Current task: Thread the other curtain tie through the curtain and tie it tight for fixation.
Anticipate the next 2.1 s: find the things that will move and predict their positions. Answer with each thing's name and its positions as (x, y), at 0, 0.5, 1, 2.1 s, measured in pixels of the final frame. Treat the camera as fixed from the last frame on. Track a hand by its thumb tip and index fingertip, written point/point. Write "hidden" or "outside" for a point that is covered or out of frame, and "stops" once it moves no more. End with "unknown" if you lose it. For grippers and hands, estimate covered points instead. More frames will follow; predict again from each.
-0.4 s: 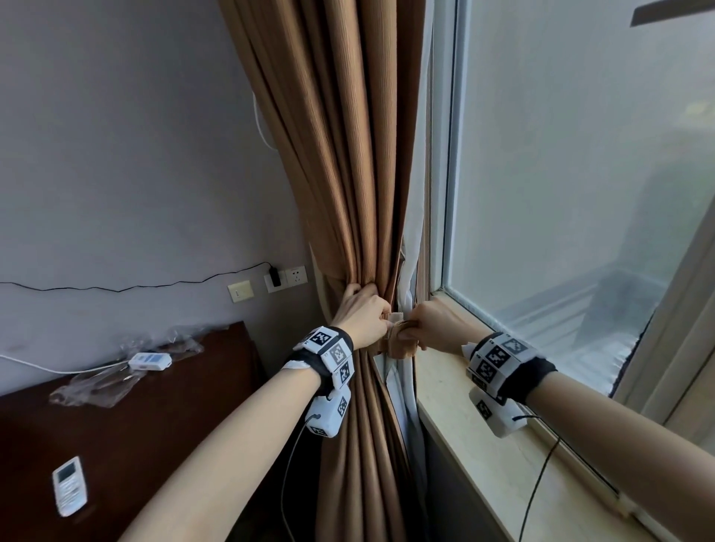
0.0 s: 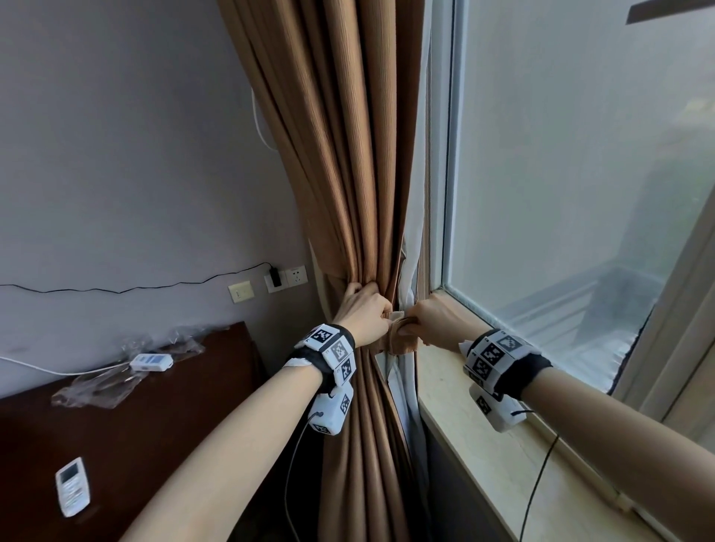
brown fabric curtain tie: (398, 338) (397, 338) (397, 333) (382, 342)
brown pleated curtain: (357, 224) (357, 225) (356, 227) (329, 232)
left hand: (397, 313)/(393, 316) (390, 314)/(390, 326) (393, 317)/(393, 319) (360, 322)/(362, 315)
right hand: (399, 328)/(413, 331) (396, 324)/(414, 327) (397, 344)/(399, 330) (406, 327)/(391, 302)

